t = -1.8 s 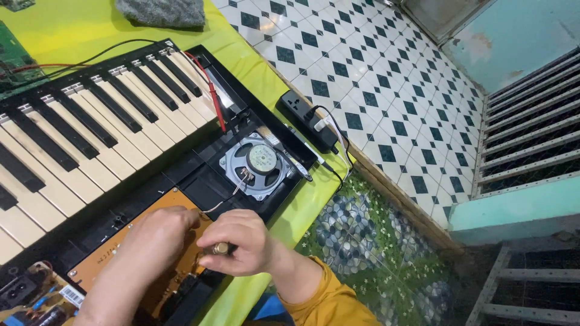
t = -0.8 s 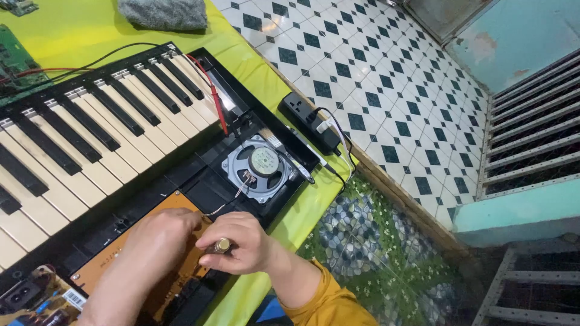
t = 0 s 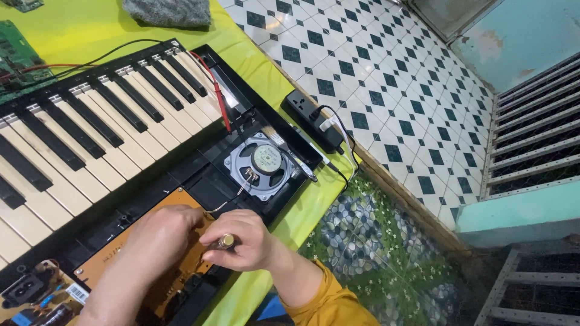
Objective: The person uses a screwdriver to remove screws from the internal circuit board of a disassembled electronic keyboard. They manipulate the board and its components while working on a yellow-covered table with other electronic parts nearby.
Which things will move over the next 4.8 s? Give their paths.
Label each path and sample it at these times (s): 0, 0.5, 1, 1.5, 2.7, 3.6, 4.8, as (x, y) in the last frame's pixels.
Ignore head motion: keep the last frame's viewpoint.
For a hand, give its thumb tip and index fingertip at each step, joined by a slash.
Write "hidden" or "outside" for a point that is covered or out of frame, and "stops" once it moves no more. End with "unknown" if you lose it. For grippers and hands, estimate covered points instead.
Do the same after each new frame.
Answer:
screwdriver with clear handle and brass cap: (220, 242) (221, 241) (227, 238) (228, 225) (219, 221) (216, 221) (219, 226)
left hand: (189, 239)/(194, 235) (194, 237)/(194, 237) (200, 229)/(203, 223) (192, 208)/(200, 203) (213, 230)/(215, 224) (211, 232)/(209, 225) (228, 237)/(215, 224)
right hand: (201, 256)/(205, 242) (201, 256)/(205, 241) (210, 250)/(207, 237) (217, 227)/(218, 222) (190, 237)/(200, 219) (209, 238)/(218, 205) (224, 230)/(218, 217)

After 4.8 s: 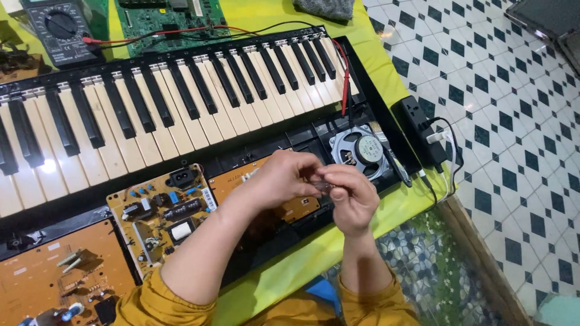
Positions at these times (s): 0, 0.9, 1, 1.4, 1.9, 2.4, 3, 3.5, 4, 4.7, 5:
screwdriver with clear handle and brass cap: (322, 186) (322, 182) (320, 184) (327, 182) (321, 180) (312, 180) (314, 186) (311, 181) (310, 184) (323, 186) (304, 163)
left hand: (321, 199)/(315, 185) (314, 197)/(313, 188) (317, 199)/(313, 187) (319, 193)/(320, 179) (323, 192)/(323, 177) (314, 191)/(312, 180) (299, 195)/(305, 173) (298, 192)/(312, 170) (294, 197)/(312, 172) (294, 207)/(309, 165) (188, 164)/(184, 139)
right hand: (332, 187)/(325, 177) (318, 187)/(331, 168) (313, 188)/(323, 174) (326, 183)/(326, 170) (316, 184)/(326, 169) (313, 183)/(322, 170) (315, 194)/(320, 178) (309, 181)/(322, 176) (306, 183)/(323, 181) (310, 191)/(319, 180) (294, 168)/(296, 158)

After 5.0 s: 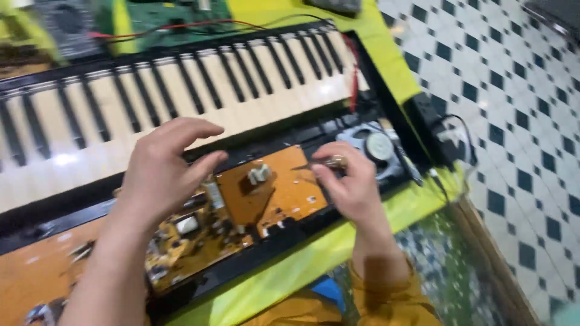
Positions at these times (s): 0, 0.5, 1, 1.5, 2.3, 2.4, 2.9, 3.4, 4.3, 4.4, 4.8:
screwdriver with clear handle and brass cap: (324, 164) (287, 151) (284, 154) (305, 201) (290, 207) (289, 207) (286, 208) (286, 207) (278, 203) (276, 202) (273, 204)
left hand: (219, 157)/(217, 133) (218, 141)/(220, 140) (224, 145)/(226, 141) (234, 156)/(237, 152) (247, 176)/(250, 168) (247, 176)/(249, 169) (246, 197)/(249, 193) (252, 201)/(251, 196) (252, 202)/(246, 196) stops
right hand: (315, 168)/(318, 159) (278, 156)/(277, 147) (274, 159)/(272, 150) (304, 206)/(308, 198) (287, 210)/(291, 202) (286, 209)/(290, 202) (282, 211)/(286, 203) (282, 209)/(286, 201) (270, 205)/(270, 197) (266, 205)/(265, 198) (262, 207)/(258, 201)

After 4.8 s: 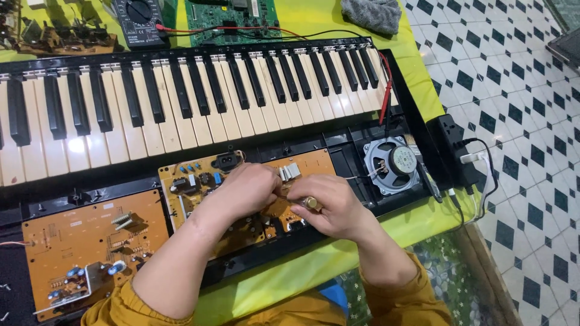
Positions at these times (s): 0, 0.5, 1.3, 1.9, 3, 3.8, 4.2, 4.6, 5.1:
screwdriver with clear handle and brass cap: (301, 201) (299, 190) (295, 197) (296, 191) (307, 190) (310, 182) (307, 177) (302, 193) (293, 201)
left hand: (273, 200)/(266, 194) (271, 198)/(268, 193) (288, 204)/(277, 203) (288, 205)/(281, 198) (308, 205)/(306, 194) (298, 195)/(309, 169) (291, 193)/(297, 163) (287, 202)/(285, 187) (267, 205)/(276, 191)
right hand: (291, 204)/(286, 198) (288, 195)/(294, 185) (287, 204)/(286, 187) (282, 199)/(291, 183) (324, 197)/(312, 189) (321, 182)/(318, 181) (315, 183)/(312, 157) (306, 203)/(309, 189) (301, 212)/(300, 200)

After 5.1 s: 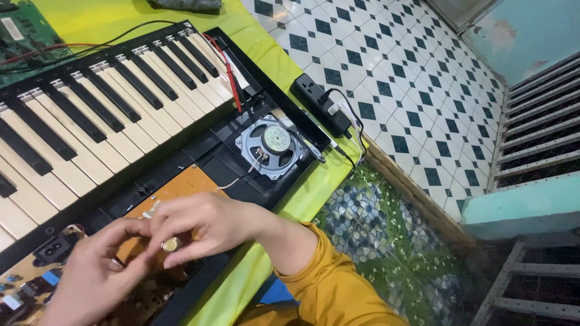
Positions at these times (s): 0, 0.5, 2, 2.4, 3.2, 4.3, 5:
screwdriver with clear handle and brass cap: (167, 245) (184, 230) (156, 234) (148, 236) (131, 250) (134, 248) (140, 246)
left hand: (146, 260)/(151, 237) (124, 243)/(125, 231) (167, 258)/(150, 224) (169, 239)/(155, 223) (167, 255)/(153, 215) (155, 254)/(152, 227) (171, 252)/(155, 233)
right hand: (168, 264)/(155, 255) (171, 250)/(163, 243) (148, 237)/(164, 231) (145, 238)/(158, 234) (157, 273)/(132, 256) (146, 290)/(119, 243) (147, 280)/(124, 240)

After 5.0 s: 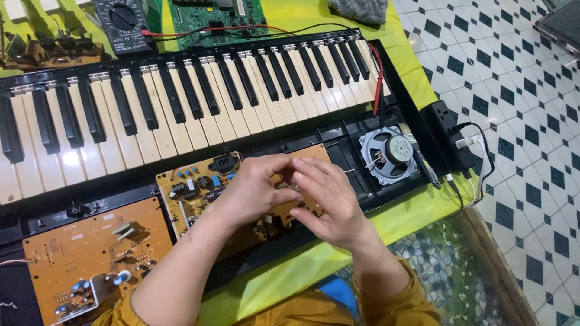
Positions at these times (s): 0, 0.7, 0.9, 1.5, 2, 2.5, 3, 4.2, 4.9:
screwdriver with clear handle and brass cap: (290, 185) (290, 185) (293, 184) (344, 132) (341, 133) (372, 169) (385, 202) (383, 207) (382, 206)
left hand: (303, 200)/(300, 181) (293, 193)/(302, 179) (295, 192)/(303, 181) (275, 157)/(276, 145) (275, 163)/(277, 150) (273, 165)/(277, 155) (275, 175)/(280, 163) (276, 179)/(281, 166) (338, 183)/(337, 188)
right hand: (285, 211)/(291, 174) (284, 205)/(291, 170) (286, 205)/(293, 169) (351, 126)/(365, 112) (333, 129)/(338, 115) (381, 163)/(382, 160) (402, 199)/(401, 197) (400, 202)/(399, 202) (399, 202)/(398, 202)

